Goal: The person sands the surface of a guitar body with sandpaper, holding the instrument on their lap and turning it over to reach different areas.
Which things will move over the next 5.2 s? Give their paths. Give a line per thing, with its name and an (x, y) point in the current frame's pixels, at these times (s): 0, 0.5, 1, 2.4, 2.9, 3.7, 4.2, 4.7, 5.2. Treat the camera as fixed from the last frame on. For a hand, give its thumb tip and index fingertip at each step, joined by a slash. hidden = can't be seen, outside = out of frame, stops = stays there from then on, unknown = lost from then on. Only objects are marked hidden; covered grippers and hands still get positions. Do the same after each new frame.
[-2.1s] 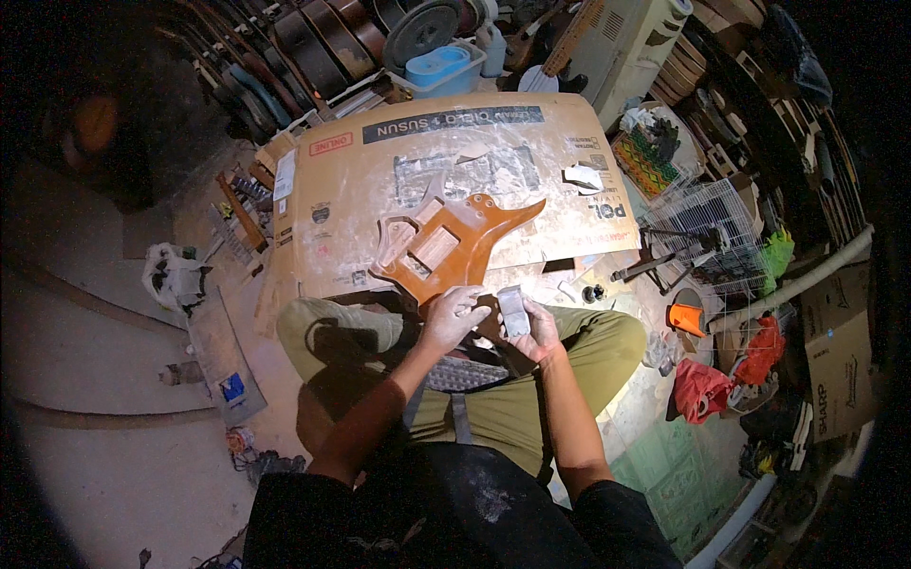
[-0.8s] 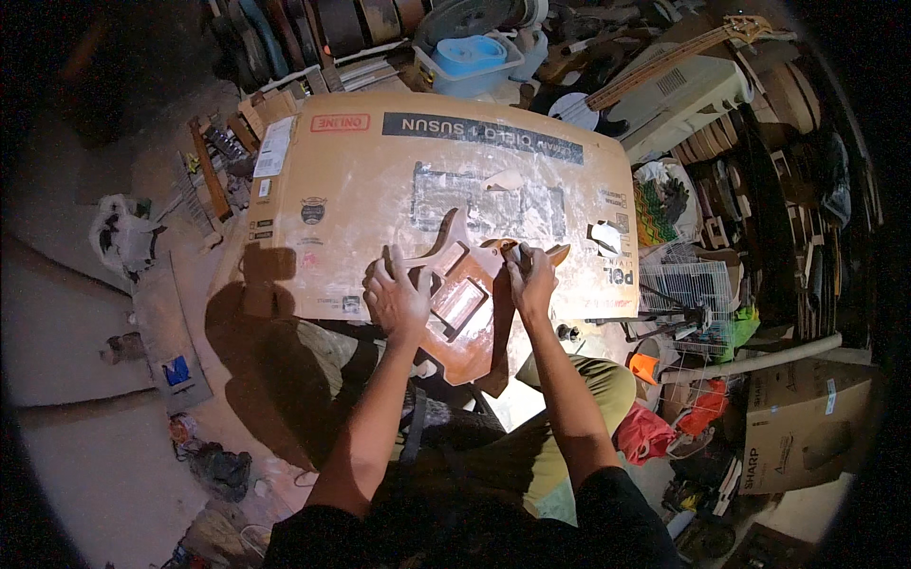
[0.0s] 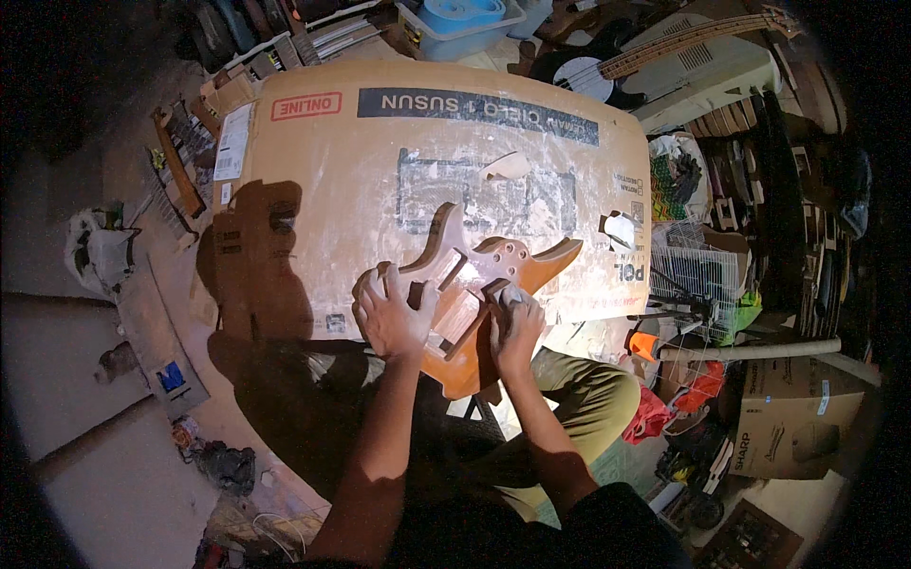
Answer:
folded gray sandpaper: (503, 293) (527, 241) (493, 270) (520, 244) (504, 249) (493, 246) (504, 242) (570, 253) (540, 277)
right hand: (502, 300)/(510, 286) (515, 264)/(526, 247) (491, 285)/(498, 269) (508, 258)/(515, 245) (499, 263)/(509, 246) (499, 254)/(502, 232) (502, 247)/(506, 229) (551, 265)/(562, 252) (538, 276)/(543, 267)

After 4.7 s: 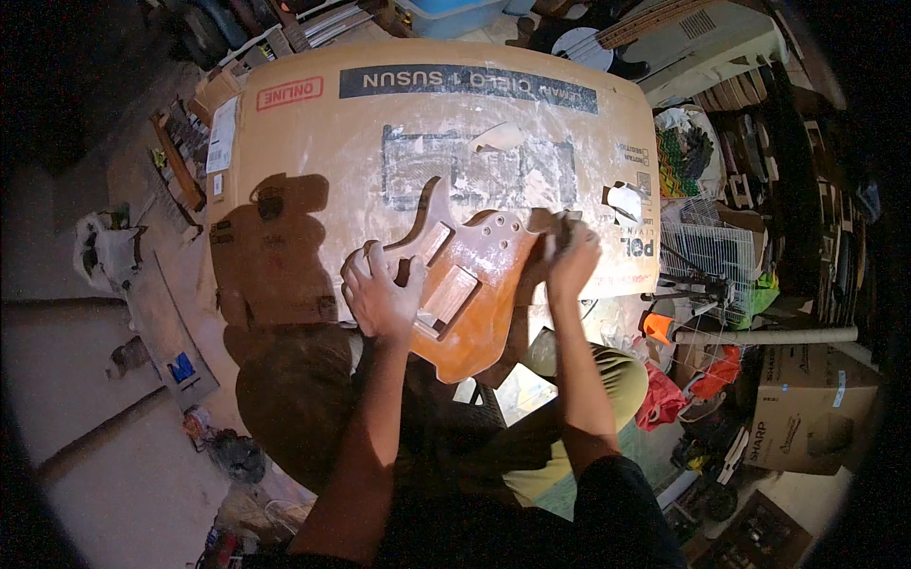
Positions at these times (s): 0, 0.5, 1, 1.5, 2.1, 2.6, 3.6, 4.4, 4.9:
folded gray sandpaper: (565, 228) (534, 254) (549, 256) (546, 255) (516, 263) (528, 234) (513, 240) (492, 235) (489, 253)
right hand: (545, 240)/(557, 227) (532, 254)/(537, 244) (540, 256)/(549, 248) (537, 260)/(543, 247) (526, 268)/(531, 257) (519, 254)/(530, 236) (509, 243)/(522, 226) (488, 262)/(495, 242) (478, 265)/(487, 245)

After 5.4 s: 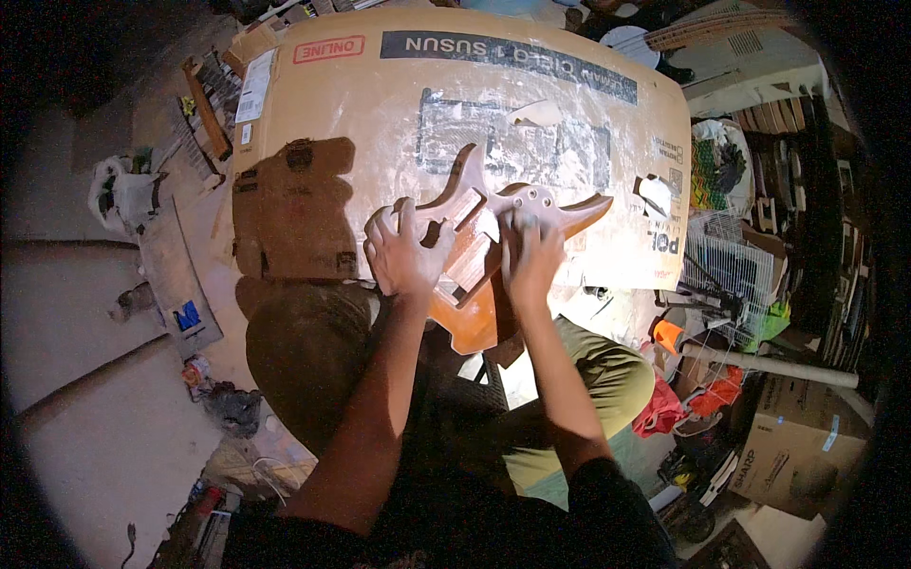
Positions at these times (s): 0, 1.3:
right hand: (513, 245)/(522, 223) (531, 235)/(541, 217)

